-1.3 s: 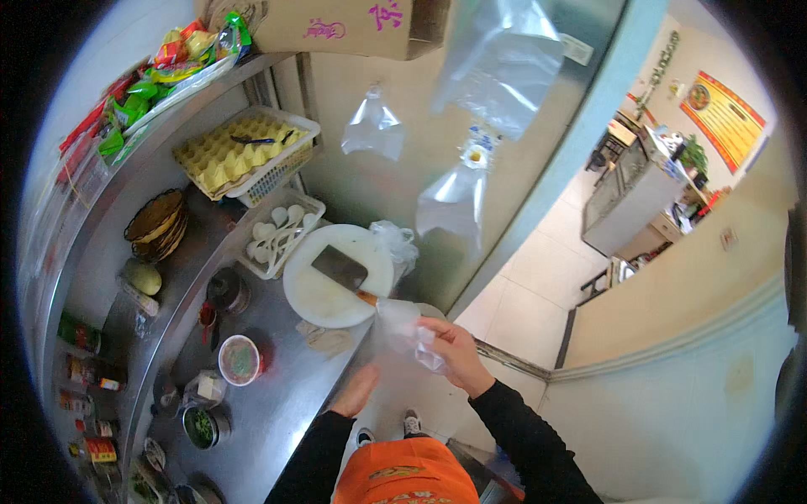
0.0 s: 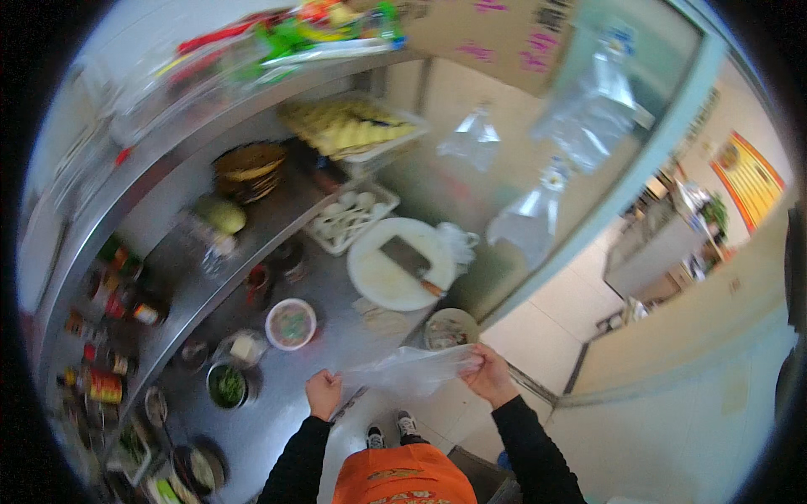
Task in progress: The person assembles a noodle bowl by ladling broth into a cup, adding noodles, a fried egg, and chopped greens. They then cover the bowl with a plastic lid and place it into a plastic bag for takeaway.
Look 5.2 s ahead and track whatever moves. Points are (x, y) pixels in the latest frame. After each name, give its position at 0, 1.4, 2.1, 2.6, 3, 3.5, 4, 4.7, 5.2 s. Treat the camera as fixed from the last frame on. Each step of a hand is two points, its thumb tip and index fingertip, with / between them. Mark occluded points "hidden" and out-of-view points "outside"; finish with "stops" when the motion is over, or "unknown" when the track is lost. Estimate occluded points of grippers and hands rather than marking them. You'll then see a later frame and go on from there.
clear plastic bag: (403, 370) (273, 406) (287, 407) (306, 404) (296, 397) (296, 377) (296, 391) stops
lidded noodle bowl: (291, 324) (291, 324) (291, 324) (291, 324) (291, 324) (291, 324) (293, 325) (281, 383) (307, 401)
left hand: (344, 378)/(334, 386) (261, 407)/(242, 399) (317, 435)/(301, 413) (299, 404)/(292, 398) (320, 437)/(303, 408) (292, 398)/(293, 395) (286, 337)/(288, 335) (277, 400)/(277, 394) (305, 416)/(302, 413)
right hand: (470, 351)/(467, 354) (314, 382)/(328, 376) (318, 365)/(326, 351) (348, 404)/(341, 398) (322, 385)/(315, 362) (336, 339)/(337, 346) (312, 319)/(311, 313) (306, 374)/(304, 365) (327, 395)/(324, 386)

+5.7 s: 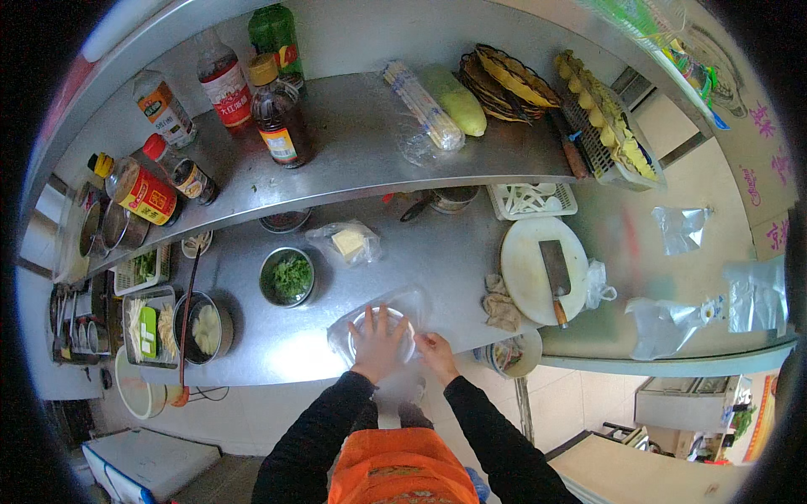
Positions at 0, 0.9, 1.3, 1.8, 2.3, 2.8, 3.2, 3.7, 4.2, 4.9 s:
clear plastic bag: (385, 330) (386, 341) (384, 350) (395, 350) (403, 345) (382, 352) (370, 342) (344, 339) (345, 333) (401, 350)
left hand: (404, 369)/(404, 317) (328, 345)/(339, 349) (350, 348)/(349, 359) (349, 330)/(357, 346) (356, 341)/(361, 352) (340, 338)/(347, 350) (326, 316)/(336, 313) (327, 299)/(332, 283) (336, 341)/(335, 319) (365, 347)/(366, 342)
right hand: (416, 338)/(419, 342) (435, 342)/(438, 342) (435, 333)/(437, 331) (435, 320)/(436, 309) (434, 156)/(437, 149) (464, 171)/(471, 163) (569, 397)/(562, 397) (356, 323)/(356, 318) (404, 305)/(399, 291) (437, 335)/(441, 328)

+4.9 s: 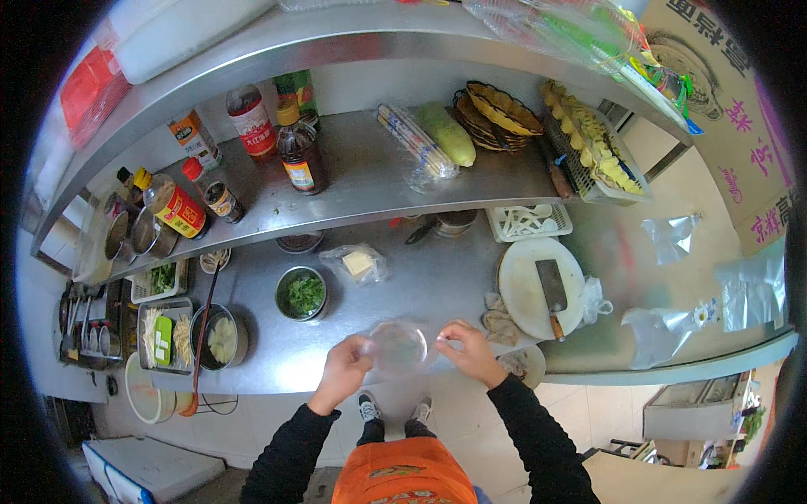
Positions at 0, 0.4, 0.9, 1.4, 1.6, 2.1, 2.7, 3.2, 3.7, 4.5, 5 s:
lidded noodle bowl: (397, 348) (397, 348) (397, 348) (397, 348) (397, 348) (397, 348) (397, 348) (397, 348) (397, 348) (409, 328) (414, 317)
left hand: (371, 355)/(372, 351) (414, 341)/(417, 335) (397, 330)/(395, 333) (394, 328)/(400, 317) (400, 331)/(406, 322) (391, 333)/(392, 331) (373, 331)/(375, 327) (362, 337)/(364, 336) (361, 339)/(364, 342) (375, 325)/(374, 330) (361, 317)/(357, 324)
right hand: (437, 345)/(440, 339) (411, 341)/(405, 330) (401, 341)/(404, 335) (410, 336)/(409, 331) (411, 337)/(407, 331) (413, 345)/(416, 339) (428, 375)/(429, 378) (431, 378)/(436, 375) (433, 371)/(433, 372) (446, 338)/(445, 331) (440, 343)/(447, 348)

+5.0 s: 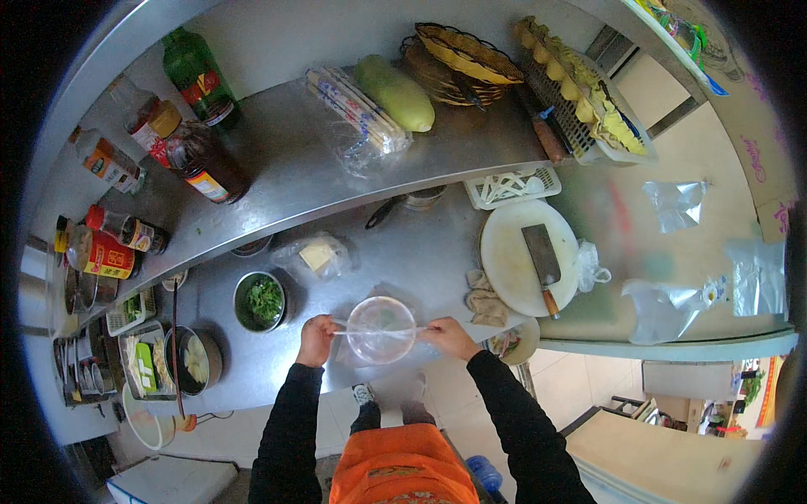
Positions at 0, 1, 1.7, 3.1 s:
left hand: (329, 315)/(326, 324) (373, 318)/(371, 304) (365, 332)/(364, 330) (359, 324)/(352, 308)
right hand: (421, 333)/(430, 336) (382, 317)/(374, 283) (401, 312)/(400, 316) (390, 333)/(394, 332)

